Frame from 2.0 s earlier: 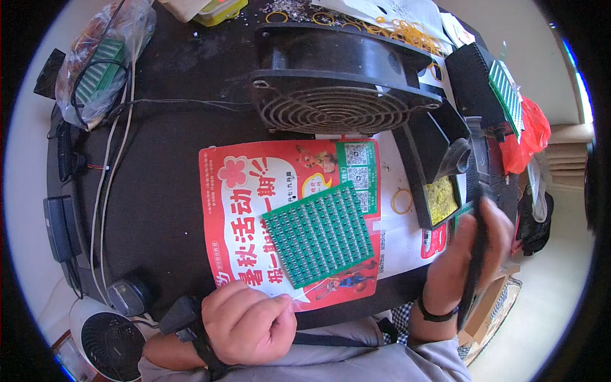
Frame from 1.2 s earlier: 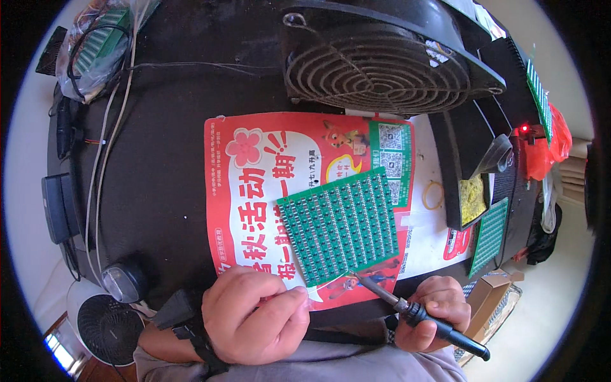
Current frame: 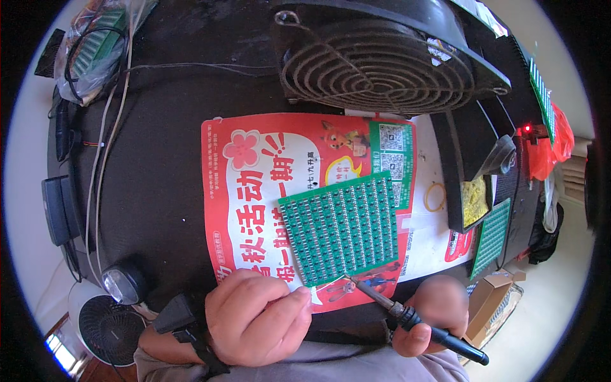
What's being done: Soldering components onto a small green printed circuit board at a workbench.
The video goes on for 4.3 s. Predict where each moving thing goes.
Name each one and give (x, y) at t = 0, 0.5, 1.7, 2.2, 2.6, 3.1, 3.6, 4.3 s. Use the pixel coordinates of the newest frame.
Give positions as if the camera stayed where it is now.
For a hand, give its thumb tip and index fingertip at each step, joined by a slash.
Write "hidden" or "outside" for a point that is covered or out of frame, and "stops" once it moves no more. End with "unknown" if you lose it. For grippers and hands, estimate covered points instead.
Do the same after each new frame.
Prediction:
black-handled soldering iron: (407, 316) (413, 312) hidden hidden hidden (412, 366) (480, 318) (388, 286)
thin silver solder wire: (328, 285) (323, 283) (173, 324) (121, 286) (141, 284) (225, 272) (266, 270) (286, 239)
small round black LED lamp: (124, 284) (124, 284) (124, 296) (95, 267) stops
left hand: (300, 299)/(306, 298) (291, 298)/(297, 298) (150, 295)/(118, 284) (112, 280)/(92, 259) (214, 360)/(212, 357) (189, 287)/(196, 271) (235, 274)/(241, 256) (252, 260)/(245, 261)
right hand: (409, 327)/(428, 310) (423, 333)/(437, 304) unknown

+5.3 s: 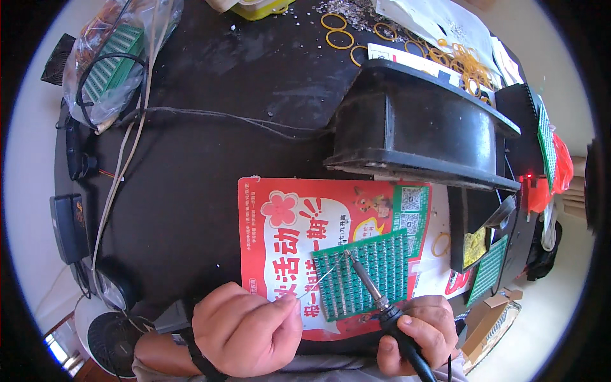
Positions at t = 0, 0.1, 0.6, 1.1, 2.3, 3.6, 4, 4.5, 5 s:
black-handled soldering iron: (390, 317) (388, 318) (392, 322) (390, 324) (382, 324) (382, 329) (377, 331) stops
thin silver solder wire: (318, 281) (319, 283) (328, 279) (328, 280) (329, 283) (332, 284) (326, 285) (330, 289) (332, 287)
left hand: (294, 300)/(292, 303) (294, 302)/(294, 304) (297, 298)/(296, 299) (303, 300)/(304, 301) (300, 306)/(304, 300) (305, 305)/(308, 301) (299, 310)/(301, 304) (302, 307)/(304, 305) (301, 309)/(305, 307)
right hand: (368, 338)/(391, 316) (369, 337)/(388, 318) (374, 339)/(394, 322) (372, 342)/(390, 326) (362, 345)/(383, 329) (359, 348)/(381, 336) (357, 350)/(378, 339) (360, 350)/(379, 339) (366, 351)/(391, 342)

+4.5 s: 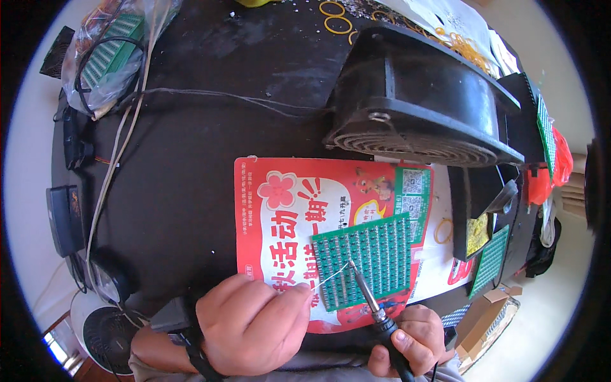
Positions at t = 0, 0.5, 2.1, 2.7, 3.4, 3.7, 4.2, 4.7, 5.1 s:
thin silver solder wire: (330, 277) (332, 275) (333, 278) (335, 282) (335, 287) (335, 290) (337, 284) (338, 289) (338, 292)
left hand: (301, 297)/(303, 294) (300, 299)/(304, 296) (300, 303)/(301, 298) (304, 304)/(308, 299) (304, 303)/(312, 300) (310, 304)/(314, 302) stops
right hand: (361, 344)/(381, 331) (368, 344)/(395, 333) (358, 343)/(380, 334) (355, 346)/(379, 338) (365, 350)/(394, 340) (367, 350)/(386, 345) (362, 347)/(388, 339) (364, 350)/(390, 344) (369, 353)/(391, 346)

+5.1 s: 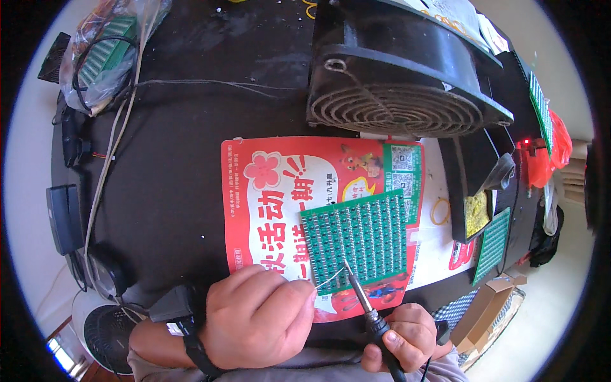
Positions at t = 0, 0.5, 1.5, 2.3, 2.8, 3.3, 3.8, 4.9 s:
black-handled soldering iron: (376, 325) (377, 329) (378, 328) (378, 332) (376, 330) (377, 335) (376, 334) (380, 339)
thin silver solder wire: (330, 278) (332, 278) (334, 279) (337, 283) (338, 284) (337, 286) (334, 286) (339, 290)
left hand: (302, 291)/(305, 290) (305, 293)/(310, 289) (309, 296)/(315, 290) (310, 301)/(319, 292) (310, 299)/(321, 292) (309, 298)/(315, 296) (307, 297)/(314, 295) (311, 303)/(318, 298)
right hand: (368, 344)/(389, 336) (368, 347)/(389, 340) (364, 346)/(388, 337) (364, 346)/(389, 340) (362, 346)/(386, 339) (364, 350)/(384, 344) (364, 349)/(383, 343) (371, 357)/(388, 350)

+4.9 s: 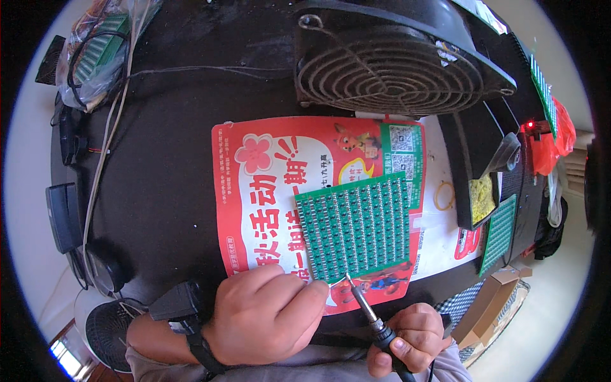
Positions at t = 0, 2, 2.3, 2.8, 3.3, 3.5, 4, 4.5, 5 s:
black-handled soldering iron: (382, 333) (508, 182) (516, 205) (494, 278) (398, 284) (386, 273) (382, 278) (375, 281) (375, 280)
thin silver solder wire: (338, 282) hidden (252, 241) (285, 216) (298, 237) (287, 240) (302, 233) (303, 231) (307, 235)
right hand: (372, 353)/(391, 346) (493, 206)/(524, 195) (495, 215)/(521, 209) (506, 298)/(511, 271) (388, 315)/(423, 279) (378, 306)/(413, 273) (371, 304)/(400, 275) (364, 308)/(386, 287) (365, 305)/(387, 285)

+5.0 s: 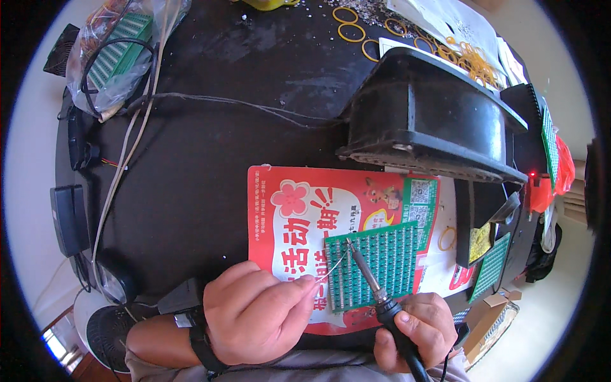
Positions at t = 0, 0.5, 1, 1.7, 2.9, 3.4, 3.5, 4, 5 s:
black-handled soldering iron: (387, 308) (381, 318) (384, 323) (383, 326) (383, 331) (382, 327) stops
thin silver solder wire: (331, 268) (334, 269) (337, 275) (340, 276) (338, 288) (338, 284) (339, 283) (338, 281) (335, 286)
left hand: (307, 285)/(308, 283) (308, 289)/(310, 285) (316, 292)/(318, 290) (314, 296)/(317, 292) (312, 304)/(314, 295) (313, 300)/(318, 297) (313, 299)/(319, 295) (309, 297)/(318, 291) (307, 303)/(313, 302)
right hand: (375, 327)/(398, 314) (360, 338)/(382, 326) (369, 339)/(394, 331) (370, 341)/(394, 332) (369, 346)/(394, 339) (369, 343)/(393, 333) (369, 343)/(394, 332) (367, 342)/(392, 333) (363, 345)/(390, 332)

